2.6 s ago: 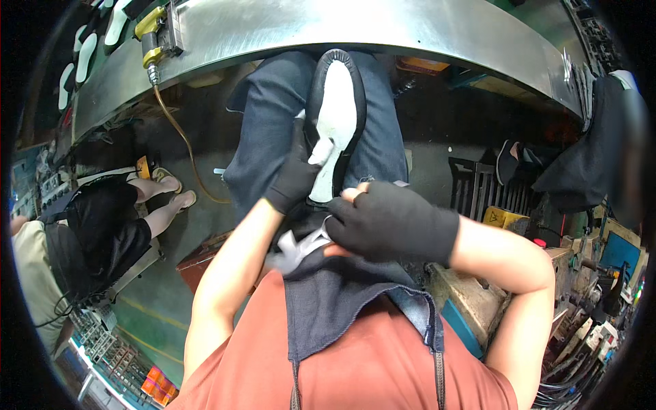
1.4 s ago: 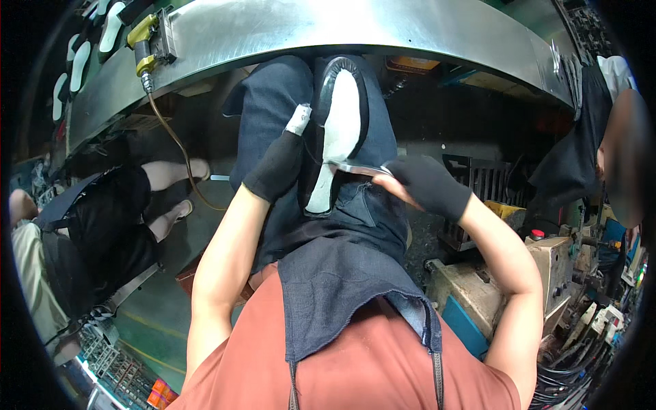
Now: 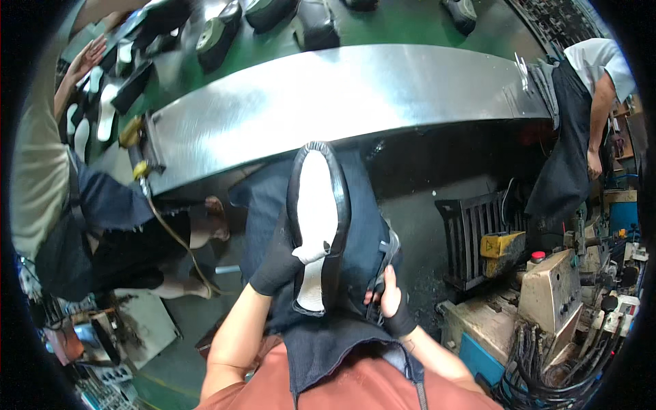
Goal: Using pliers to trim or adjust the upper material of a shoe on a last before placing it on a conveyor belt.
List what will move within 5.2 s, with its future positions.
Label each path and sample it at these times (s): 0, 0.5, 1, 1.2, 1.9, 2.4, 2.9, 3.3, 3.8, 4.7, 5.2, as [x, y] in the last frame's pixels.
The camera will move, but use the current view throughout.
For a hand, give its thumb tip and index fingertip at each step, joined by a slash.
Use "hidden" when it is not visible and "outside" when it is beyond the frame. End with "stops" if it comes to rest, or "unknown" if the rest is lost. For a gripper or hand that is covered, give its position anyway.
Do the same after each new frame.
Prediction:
metal lasting pliers: [387, 261] [357, 216] [352, 219] [354, 213] [380, 218] [329, 220] [313, 247] [319, 260] [328, 277] [342, 238] [338, 248]
black shoe on a last: [317, 223] outside outside outside outside hidden hidden hidden hidden hidden hidden
black shoe on a last: [359, 4] [359, 4] [359, 4] outside [246, 255] [298, 244] [305, 252] [313, 321] [308, 235] [325, 227] [320, 230]
left hand: [331, 238]/[307, 187] [400, 28]/[397, 14] [396, 2]/outside outside [196, 241]/[191, 214] [245, 189]/[295, 188] [251, 208]/[312, 205] [254, 301]/[310, 260] [259, 223]/[296, 214] [308, 220]/[297, 198] [312, 274]/[294, 247]
right hand: [391, 264]/[368, 290] [364, 213]/[350, 237] [360, 218]/[349, 226] [362, 211]/[349, 231] [384, 223]/[371, 247] [346, 248]/[342, 259] [324, 267]/[324, 286] [348, 354]/[348, 335] [326, 290]/[332, 295] [348, 240]/[368, 247] [348, 260]/[362, 267]

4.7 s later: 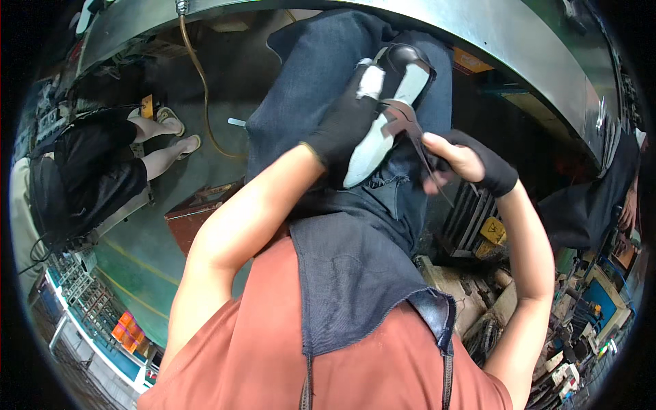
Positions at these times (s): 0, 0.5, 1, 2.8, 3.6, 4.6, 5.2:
metal lasting pliers: [412, 133] [397, 143] [379, 149] [404, 127] [448, 154] [409, 158] [412, 152]
black shoe on a last: [387, 115] [381, 115] [385, 111] [382, 117] [311, 135] [395, 104] [385, 109]
left hand: [386, 94]/[375, 68] [357, 160]/[345, 120] [364, 164]/[356, 131] [366, 138]/[353, 90] [282, 135]/[265, 73] [374, 132]/[354, 97] [358, 81]/[387, 96]
right hand: [424, 137]/[432, 158] [408, 161]/[410, 176] [400, 164]/[401, 170] [411, 149]/[420, 152] [454, 175]/[447, 195] [422, 177]/[433, 185] [425, 158]/[416, 175]

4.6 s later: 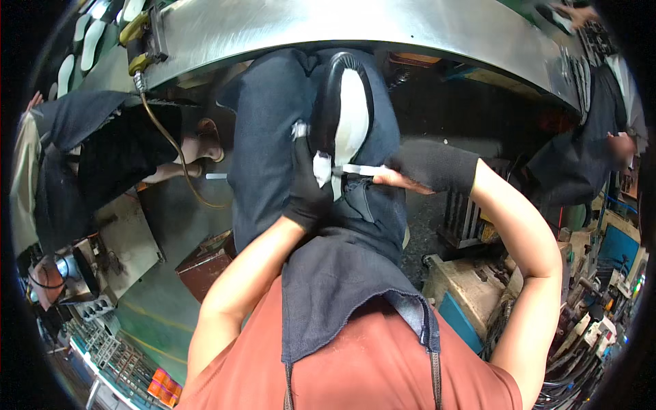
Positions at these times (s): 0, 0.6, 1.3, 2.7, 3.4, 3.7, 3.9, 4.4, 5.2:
metal lasting pliers: [363, 171] [363, 165] [305, 269] [383, 159] [376, 121] [392, 126] [385, 151] [333, 138] [345, 120]
black shoe on a last: [342, 123] [336, 131] [334, 134] [412, 20] outside stops
black shoe on a last: hidden hidden hidden outside outside outside [254, 110] [298, 133] [326, 221]
left hand: [327, 156]/[301, 129] [298, 114]/[332, 119] [314, 149]/[318, 130] [447, 7]/outside outside outside [205, 106]/[195, 64] [274, 33]/[324, 59] [284, 172]/[329, 154]
right hand: [378, 186]/[396, 190] [373, 168]/[376, 185] [340, 262]/[355, 237] [383, 169]/[372, 187] [379, 126]/[371, 145] [390, 134]/[386, 149] [386, 167]/[381, 181] [345, 160]/[329, 175] [359, 275]/[363, 253]

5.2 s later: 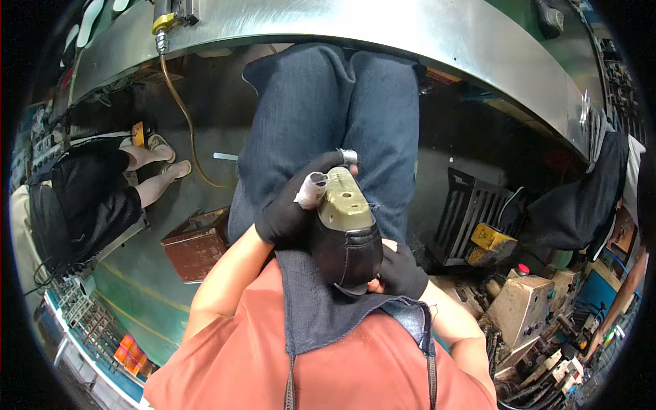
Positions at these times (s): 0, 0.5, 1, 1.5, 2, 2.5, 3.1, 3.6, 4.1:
metal lasting pliers: [377, 131] [386, 122] [368, 133] [369, 85] [382, 196] [374, 167] [408, 215] [415, 190] [375, 198]
black shoe on a last: [346, 231] [351, 152] [355, 134] [339, 148] [350, 136] [352, 145] [316, 174] [365, 155] [371, 145]
left hand: [312, 173]/[353, 161] [341, 138]/[333, 113] [357, 162]/[328, 118] [342, 122]/[322, 97] [334, 173]/[334, 158] [348, 203]/[315, 151] [272, 211]/[257, 150] [339, 185]/[327, 148] [341, 163]/[339, 144]
right hand: [358, 283]/[366, 262] [401, 124]/[382, 150] [384, 152]/[405, 157] [412, 143]/[428, 134] [391, 210]/[390, 220] [380, 199]/[389, 203] [405, 240]/[410, 246] [426, 217]/[419, 220] [393, 205]/[398, 216]

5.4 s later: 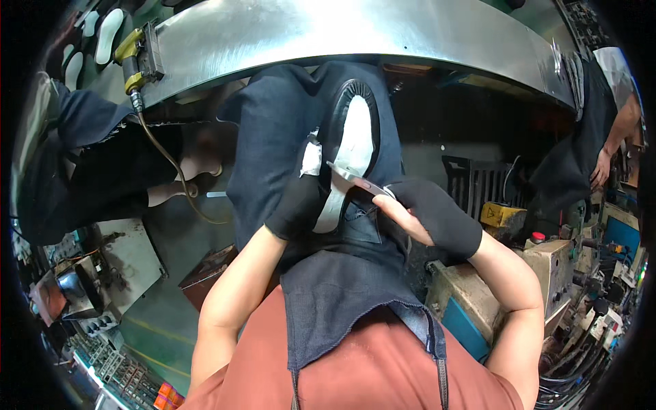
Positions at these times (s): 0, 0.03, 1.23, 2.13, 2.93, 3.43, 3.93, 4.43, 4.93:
metal lasting pliers: [361, 182] [361, 181] [383, 154] [371, 142] [362, 147] [362, 163] [390, 139] [338, 153] [340, 236]
black shoe on a last: [346, 154] [347, 153] [343, 158] outside stops
black shoe on a last: hidden hidden hidden outside outside outside [282, 163] [331, 155] [300, 207]
left hand: [311, 151]/[336, 150] [312, 151]/[333, 149] [354, 191]/[323, 120] outside outside outside [281, 142]/[258, 97] [298, 59]/[343, 81] [239, 154]/[329, 147]
right hand: [376, 211]/[391, 210] [377, 208]/[391, 207] [397, 184]/[402, 186] [372, 148]/[368, 170] [363, 153]/[359, 170] [365, 171]/[363, 191] [396, 157]/[380, 179] [351, 165]/[328, 180] [332, 249]/[341, 238]

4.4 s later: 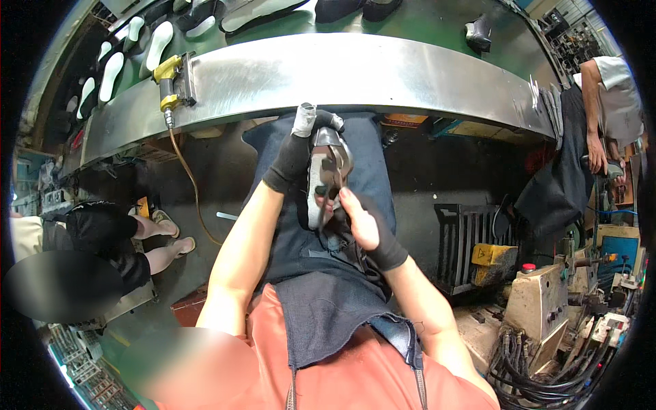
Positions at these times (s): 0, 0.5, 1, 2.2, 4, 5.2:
metal lasting pliers: [332, 182] [332, 257] hidden [363, 207] [345, 229] [362, 174]
black shoe on a last: [326, 176] [301, 200] [309, 227] [339, 177] [330, 188] [333, 173]
left hand: [306, 105]/[338, 124] [261, 162]/[325, 172] [293, 179]/[321, 184] [343, 212]/[318, 173] [336, 240]/[306, 200] [343, 198]/[310, 161]
right hand: [342, 192]/[324, 205] [324, 267]/[332, 259] [335, 280]/[343, 267] [372, 221]/[382, 217] [355, 239]/[366, 235] [371, 178]/[387, 169]

